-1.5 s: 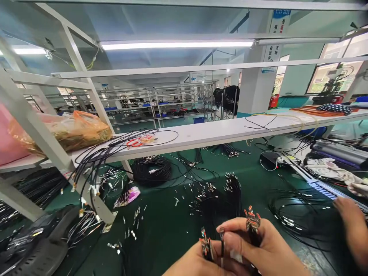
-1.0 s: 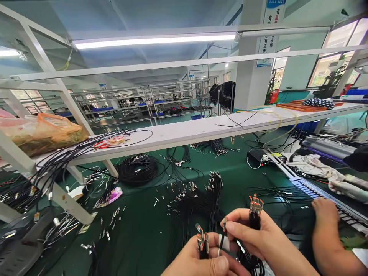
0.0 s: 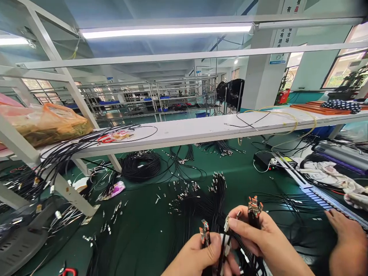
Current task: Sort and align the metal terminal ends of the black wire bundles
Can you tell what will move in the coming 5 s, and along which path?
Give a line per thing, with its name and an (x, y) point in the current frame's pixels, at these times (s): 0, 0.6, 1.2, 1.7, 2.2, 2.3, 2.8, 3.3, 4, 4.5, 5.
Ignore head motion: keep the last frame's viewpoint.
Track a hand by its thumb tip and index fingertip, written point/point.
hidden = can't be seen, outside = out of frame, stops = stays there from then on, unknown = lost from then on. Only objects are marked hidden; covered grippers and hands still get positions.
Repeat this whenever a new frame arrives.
black wire bundle with metal terminals: (206, 241) (214, 222) (206, 211) (220, 216) (205, 214) (207, 215) (215, 218) (198, 208) (202, 209) (206, 209) (233, 195)
black wire bundle with metal terminals: (254, 219) (259, 204) (263, 205) (259, 205) (264, 205) (260, 204) (249, 201) (248, 208) (247, 208) (246, 207) (263, 203)
left hand: (225, 239)/(239, 251) (230, 216)/(229, 225) (221, 205)/(226, 207) (236, 211)/(238, 229) (219, 201)/(225, 216) (225, 207)/(227, 216) (231, 212)/(229, 230) (212, 198)/(216, 199) (220, 204)/(223, 217) (222, 202)/(224, 211) (255, 193)/(249, 199)
right hand: (226, 216)/(228, 225) (240, 201)/(239, 206) (245, 200)/(242, 205) (240, 201)/(240, 203) (243, 197)/(244, 204) (240, 197)/(243, 205) (240, 202)/(234, 195) (240, 197)/(233, 193) (237, 200)/(233, 197) (235, 200)/(231, 198) (254, 202)/(250, 201)

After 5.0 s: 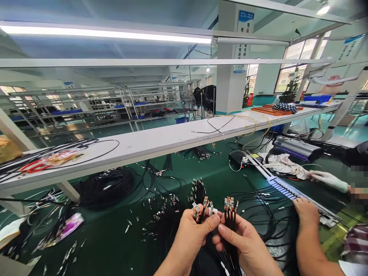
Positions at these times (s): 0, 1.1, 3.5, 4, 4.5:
black wire bundle with metal terminals: (201, 217) (240, 189) (189, 173) (114, 173) (176, 220)
black wire bundle with metal terminals: (231, 221) (274, 227) (270, 225) (238, 207) (223, 198)
left hand: (221, 212)/(219, 216) (263, 192)/(253, 196) (205, 141)/(216, 146) (123, 148)/(128, 146) (172, 186)/(174, 189)
right hand: (221, 223)/(219, 220) (258, 217)/(253, 222) (231, 223)/(230, 208) unknown

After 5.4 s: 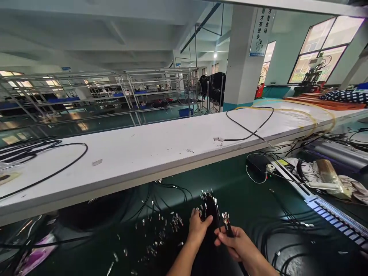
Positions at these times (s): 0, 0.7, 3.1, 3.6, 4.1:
black wire bundle with metal terminals: (229, 232) (237, 245) hidden hidden hidden
left hand: (208, 216)/(204, 210) outside/(193, 256) unknown
right hand: (218, 231)/(216, 233) (221, 231)/(220, 232) outside unknown

